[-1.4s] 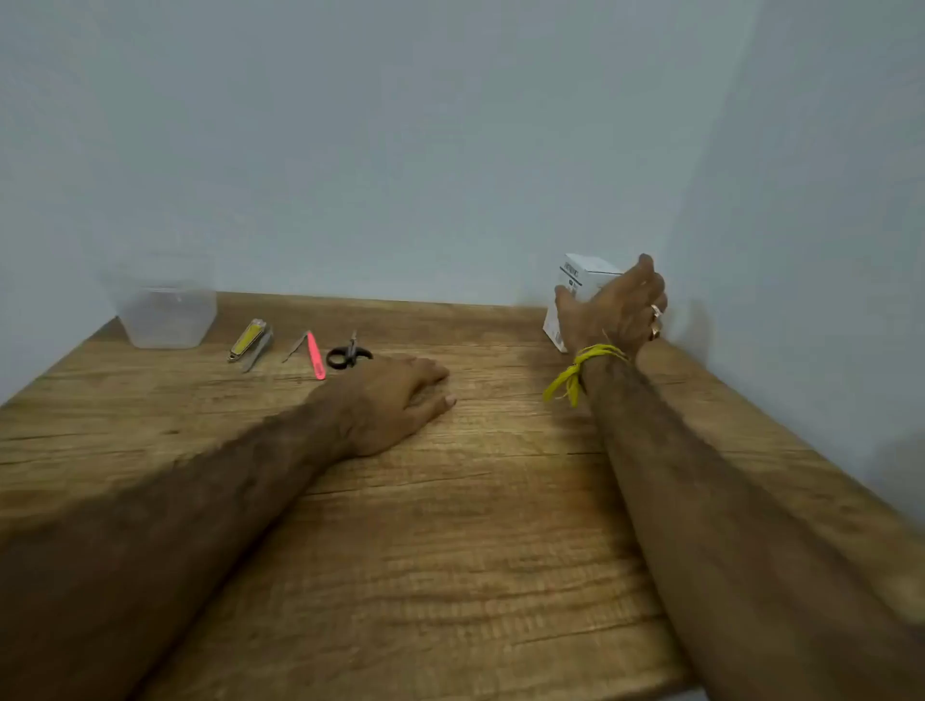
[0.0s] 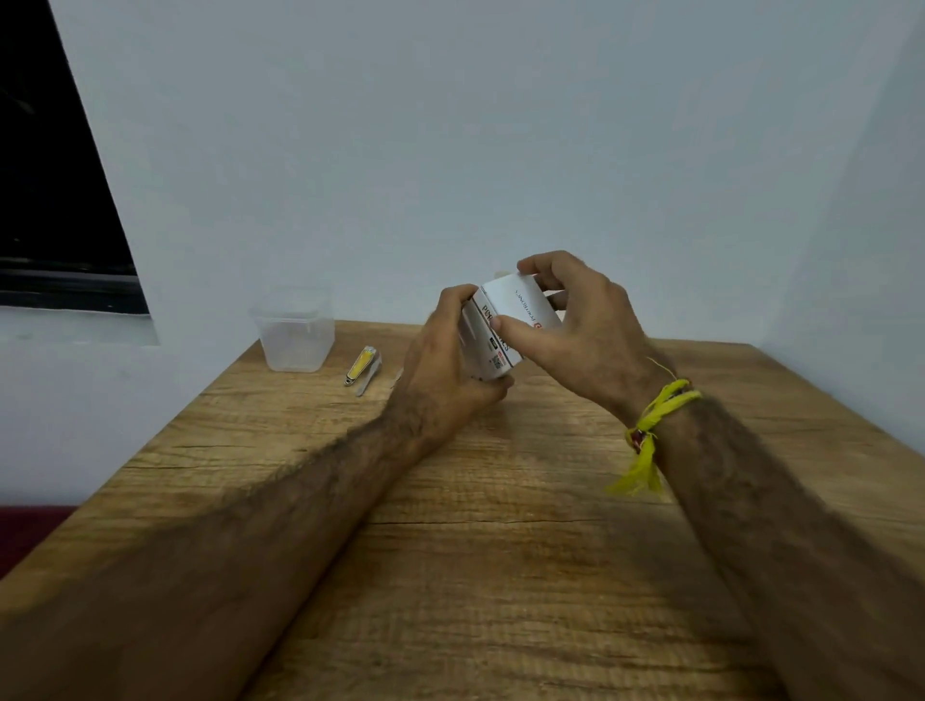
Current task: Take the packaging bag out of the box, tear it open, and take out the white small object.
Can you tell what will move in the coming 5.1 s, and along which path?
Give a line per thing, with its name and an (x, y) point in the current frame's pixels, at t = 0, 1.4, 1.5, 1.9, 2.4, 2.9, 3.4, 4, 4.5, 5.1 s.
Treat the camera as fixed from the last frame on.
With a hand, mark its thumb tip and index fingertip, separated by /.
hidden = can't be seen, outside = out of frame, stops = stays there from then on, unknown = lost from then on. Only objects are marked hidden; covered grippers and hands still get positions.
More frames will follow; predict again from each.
white cardboard box: (506, 321) (509, 327) (513, 330) (512, 326) (498, 333) (517, 348) (506, 341) (506, 338) (523, 346) (548, 368)
green and orange sachet: hidden hidden hidden hidden hidden hidden (524, 343) (538, 311) (651, 224) (596, 336)
left hand: (512, 380)/(480, 296) (504, 377)/(486, 285) (512, 379)/(495, 284) (494, 370)/(502, 286) (463, 373)/(500, 284) (493, 376)/(534, 297) (495, 379)/(517, 290) (519, 381)/(508, 278) (540, 370)/(508, 275) (555, 335)/(533, 305)
right hand: (498, 316)/(521, 265) (592, 290)/(566, 256) (610, 276)/(577, 258) (607, 280)/(587, 254) (548, 326)/(511, 315) (529, 346)/(517, 336) (533, 324)/(524, 313) (567, 288)/(565, 264) (691, 218)/(693, 199) (600, 270)/(591, 302)

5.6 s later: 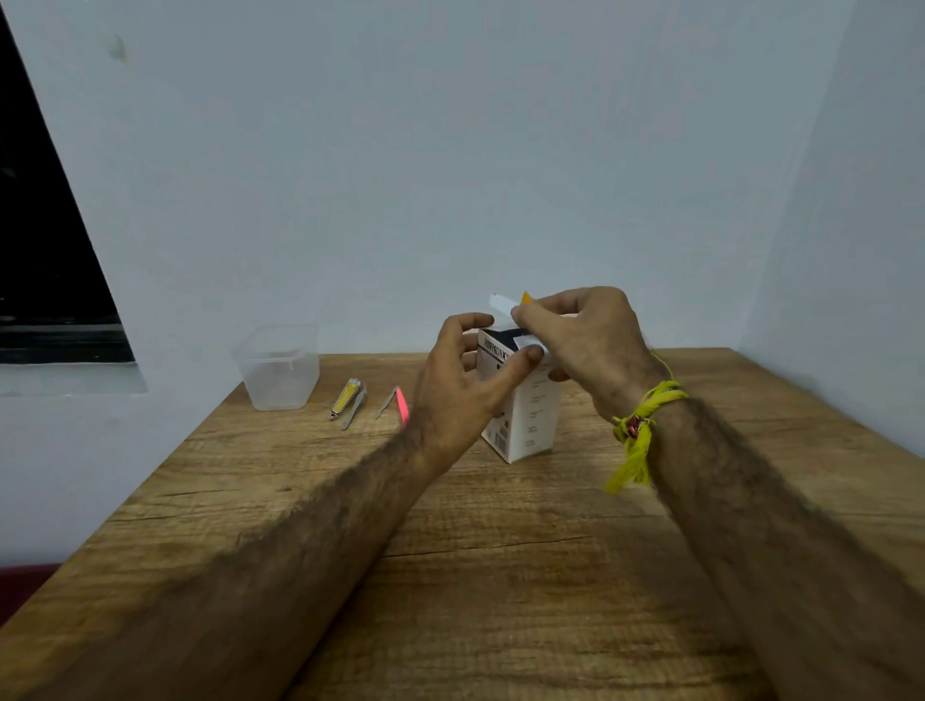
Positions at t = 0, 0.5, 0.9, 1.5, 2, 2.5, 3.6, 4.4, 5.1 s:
white cardboard box: (522, 396) (522, 395) (520, 391) (562, 349) (623, 342) stops
green and orange sachet: (526, 302) (514, 311) (523, 309) (663, 304) (694, 336) (700, 327) (414, 402) (423, 415) (421, 421)
left hand: (537, 348)/(496, 320) (534, 381)/(497, 320) (534, 395)/(494, 334) (577, 365)/(529, 310) (631, 359)/(576, 307) (619, 354)/(547, 298) (393, 385)/(400, 359) (393, 384)/(408, 385) (399, 384)/(416, 390)
right hand: (517, 308)/(522, 326) (503, 330)/(516, 315) (520, 323)/(523, 324) (686, 306)/(681, 291) (713, 341)/(710, 324) (717, 329)/(713, 312) (435, 378)/(431, 370) (431, 390)/(429, 388) (433, 402)/(431, 406)

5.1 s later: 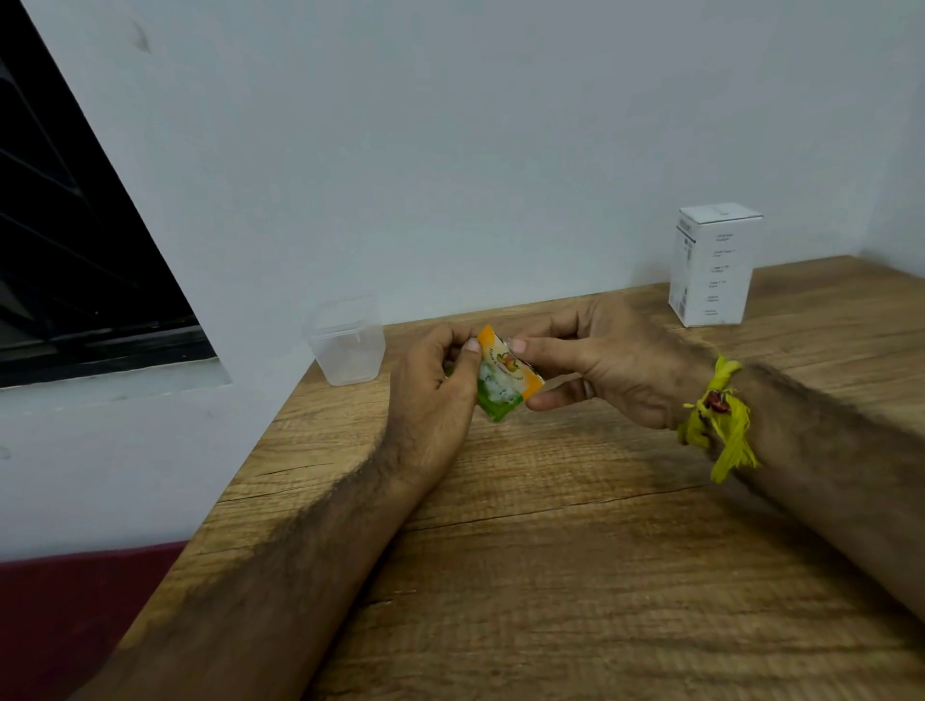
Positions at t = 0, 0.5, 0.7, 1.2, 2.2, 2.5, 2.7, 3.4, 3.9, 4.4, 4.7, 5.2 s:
green and orange sachet: (502, 376) (496, 376) (494, 367) (493, 358) (495, 359) (496, 367) (491, 357) (493, 358) (490, 358) (483, 362) (486, 370) (376, 414)
small white square pad: hidden hidden hidden hidden hidden hidden hidden hidden (518, 345) (525, 313) (532, 326) (554, 334)
left hand: (472, 339)/(491, 343) (470, 339)/(487, 343) (496, 341)/(493, 317) (531, 389)/(499, 308) (529, 383)/(493, 334) (530, 384)/(504, 339) (525, 381)/(490, 333) (530, 379)/(491, 331) (535, 388)/(490, 326) (539, 365)/(510, 356) (478, 350)/(481, 351) (369, 398)/(332, 383)
right hand: (514, 353)/(510, 359) (514, 369)/(507, 360) (518, 363)/(517, 345) (515, 357)/(521, 343) (514, 355)/(504, 353) (507, 368)/(509, 369) (511, 347)/(508, 359) (510, 354)/(508, 332) (522, 341)/(526, 336) (532, 325)/(532, 313) (534, 332)/(534, 331) (551, 344)/(557, 329)

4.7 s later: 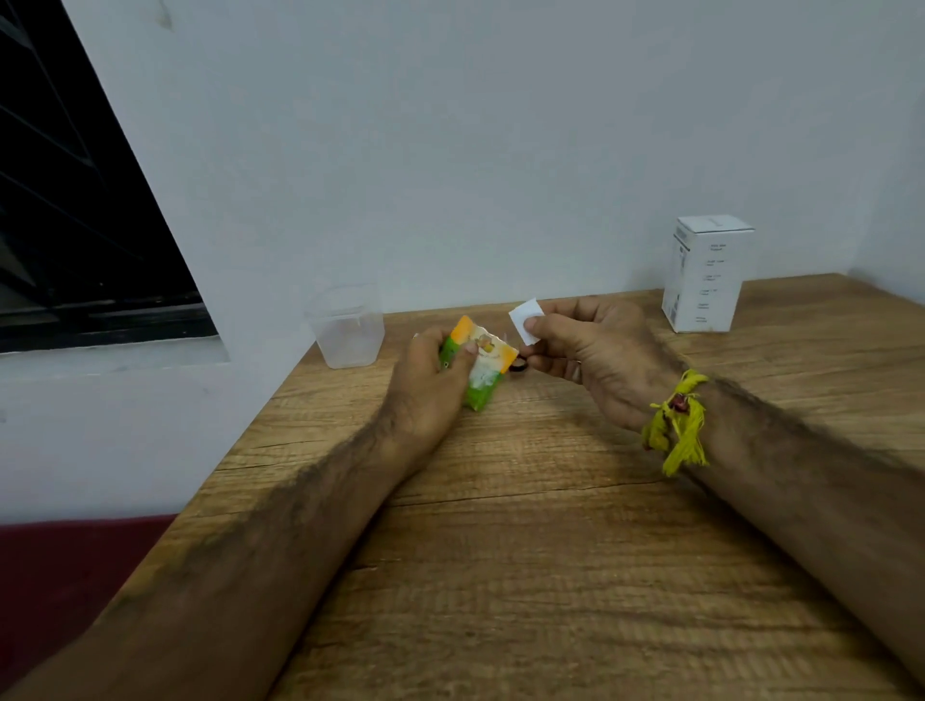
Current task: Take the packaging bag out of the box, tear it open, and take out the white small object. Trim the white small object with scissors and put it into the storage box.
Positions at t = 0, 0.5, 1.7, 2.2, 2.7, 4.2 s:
green and orange sachet: (480, 360) (373, 397) (354, 401) stops
small white square pad: (528, 321) (548, 330) (515, 327) (505, 342) (502, 344) (572, 317)
left hand: (474, 341)/(477, 342) (366, 381)/(330, 365) (495, 321)/(496, 304) (490, 337)/(488, 308) (489, 339)/(484, 313) (544, 358)/(506, 337)
right hand: (529, 327)/(529, 325) (544, 339)/(551, 325) (521, 332)/(525, 320) (511, 344)/(504, 345) (516, 348)/(509, 335) (580, 314)/(584, 311)

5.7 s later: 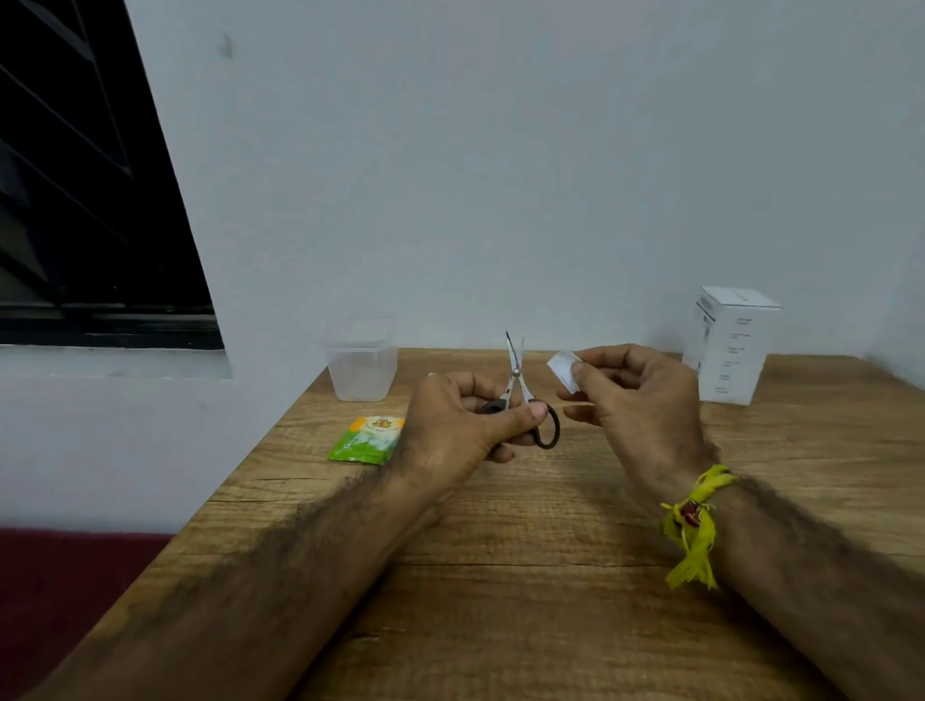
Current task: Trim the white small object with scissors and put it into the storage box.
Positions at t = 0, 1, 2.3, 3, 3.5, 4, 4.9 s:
small white square pad: (565, 370) (577, 348) (539, 368) (537, 396) (537, 397) (534, 385) (536, 367)
small black-handled scissors: (520, 397) (541, 427) (528, 418) (528, 426) (527, 426) (525, 419) (546, 431)
left hand: (543, 413)/(515, 404) (551, 421)/(545, 401) (532, 380)/(530, 376) (521, 388)/(525, 392) (521, 391)/(519, 391) (519, 381)/(518, 382) (555, 422)/(543, 401)
right hand: (574, 363)/(577, 360) (579, 351)/(576, 346) (547, 378)/(544, 370) (552, 399)/(546, 393) (557, 396)/(544, 392) (527, 389)/(523, 390) (547, 370)/(544, 365)

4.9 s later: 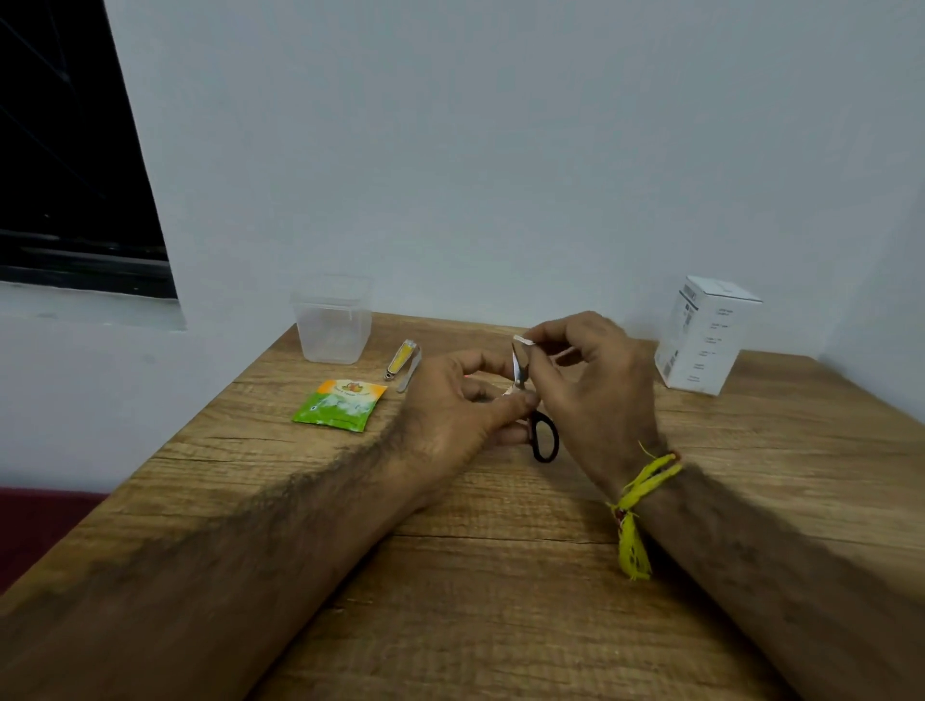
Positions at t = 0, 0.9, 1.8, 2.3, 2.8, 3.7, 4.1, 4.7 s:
small white square pad: (523, 341) (539, 333) (515, 348) (514, 354) (518, 350) (505, 368) (505, 357) (508, 354)
left hand: (538, 399)/(526, 377) (540, 417)/(519, 396) (543, 412)/(520, 393) (541, 415)/(521, 394) (539, 411)/(520, 392) stops
right hand: (534, 344)/(531, 339) (553, 344)/(548, 339) (527, 350)/(526, 350) (528, 358)/(523, 355) (535, 349)/(535, 348) (527, 376)/(524, 366) (526, 364)/(522, 362) (526, 364)/(523, 360)

